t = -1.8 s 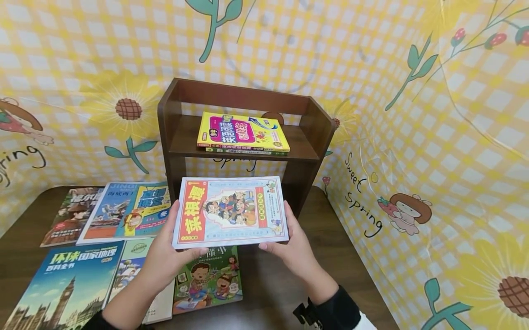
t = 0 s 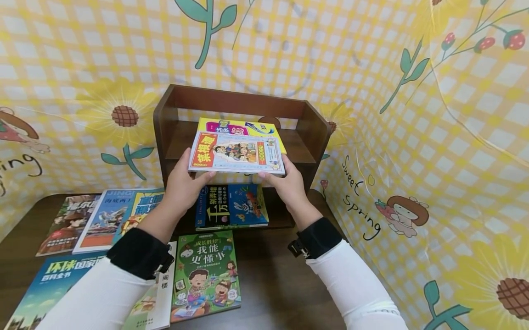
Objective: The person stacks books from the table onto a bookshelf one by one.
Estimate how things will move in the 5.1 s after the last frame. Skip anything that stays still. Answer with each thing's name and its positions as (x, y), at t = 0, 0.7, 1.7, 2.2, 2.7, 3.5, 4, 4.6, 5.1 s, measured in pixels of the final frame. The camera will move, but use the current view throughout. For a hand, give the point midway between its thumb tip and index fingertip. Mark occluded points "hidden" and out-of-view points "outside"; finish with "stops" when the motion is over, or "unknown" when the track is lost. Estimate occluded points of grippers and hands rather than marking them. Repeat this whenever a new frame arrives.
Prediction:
pale blue book with red and yellow title: (237, 154) (236, 146) (238, 138) (238, 136) stops
left hand: (195, 157) (195, 150) (199, 144) (200, 143) (201, 142) (194, 145) (175, 212) (184, 264) (187, 265)
right hand: (259, 161) (261, 155) (260, 148) (260, 147) unknown

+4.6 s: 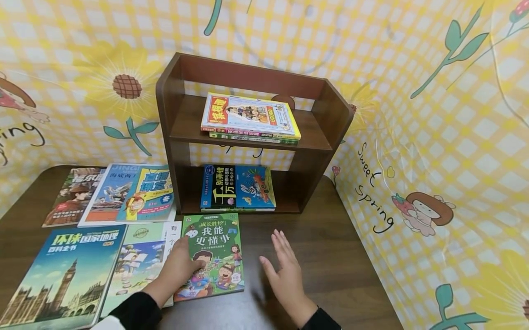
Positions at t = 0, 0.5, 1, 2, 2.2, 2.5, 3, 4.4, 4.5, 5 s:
green book with cartoon children: (210, 254) (211, 255) (215, 255) (221, 260) (222, 260) (220, 261) (222, 259) (247, 260) (246, 261) (248, 266)
left hand: (188, 247) (191, 249) (191, 252) (194, 264) (196, 266) (196, 263) (197, 258) (196, 234) (200, 238) (205, 248)
right hand: (258, 244) (261, 247) (264, 248) (270, 254) (270, 254) (266, 256) (250, 261) (266, 249) (265, 250) (263, 246)

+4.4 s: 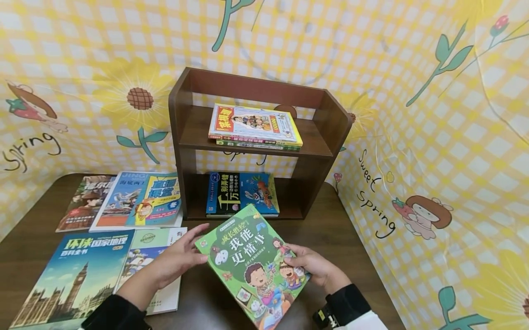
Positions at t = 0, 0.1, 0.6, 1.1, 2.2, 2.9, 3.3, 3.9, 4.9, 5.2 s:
green book with cartoon children: (252, 261) (251, 262) (253, 266) (253, 262) (234, 218) (232, 217) (234, 217) stops
left hand: (202, 236) (206, 240) (212, 249) (208, 249) (196, 224) (196, 224) (198, 225) (202, 223) (206, 224) (206, 224)
right hand: (270, 252) (269, 253) (268, 249) (274, 232) (260, 225) (258, 228) (259, 229) (257, 226) stops

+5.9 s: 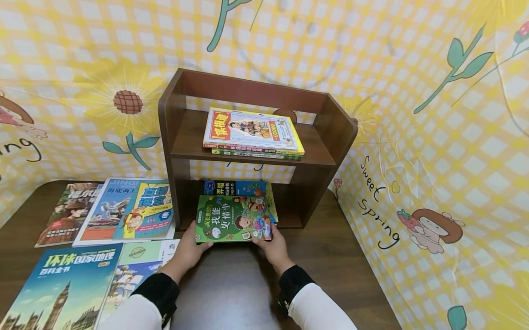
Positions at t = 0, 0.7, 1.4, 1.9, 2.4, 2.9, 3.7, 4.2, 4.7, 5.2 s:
green book with cartoon children: (234, 218) (234, 213) (235, 207) stops
left hand: (197, 229) (196, 225) (193, 222) (196, 219) (199, 217) (200, 217) (202, 217) (200, 217) (195, 222) (191, 235)
right hand: (255, 229) (256, 227) (258, 223) (255, 223) (256, 220) (257, 220) (259, 218) (259, 219) (259, 219) (256, 236)

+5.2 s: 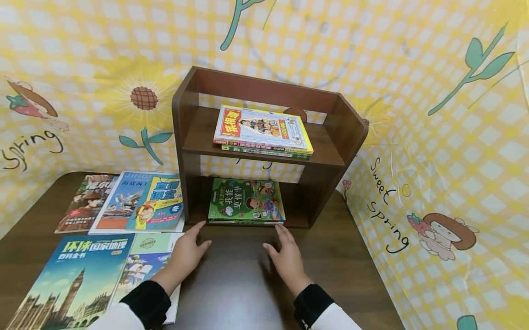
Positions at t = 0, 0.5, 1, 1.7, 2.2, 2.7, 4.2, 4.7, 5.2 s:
turquoise and yellow book: (160, 203) (160, 203) (159, 204) (160, 204) (161, 205) (162, 205) (145, 207) hidden hidden
left hand: (200, 230) (167, 234) (132, 221) (135, 216) (139, 216) (138, 216) (123, 217) unknown
right hand: (262, 233) (259, 250) (259, 269) (259, 279) (261, 282) (261, 283) (258, 288) (253, 285) (247, 269)

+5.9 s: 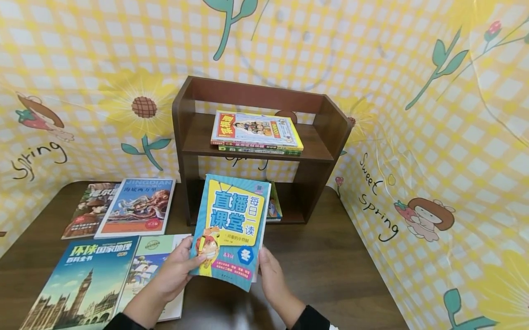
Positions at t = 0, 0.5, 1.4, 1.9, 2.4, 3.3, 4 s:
turquoise and yellow book: (231, 229) (236, 222) (245, 218) (250, 243) (252, 252) (245, 232) (238, 197)
left hand: (201, 243) (205, 243) (205, 226) (201, 218) (211, 239) (202, 230) (196, 208)
right hand: (247, 241) (248, 237) (258, 229) (265, 240) (269, 243) (277, 215) (275, 202)

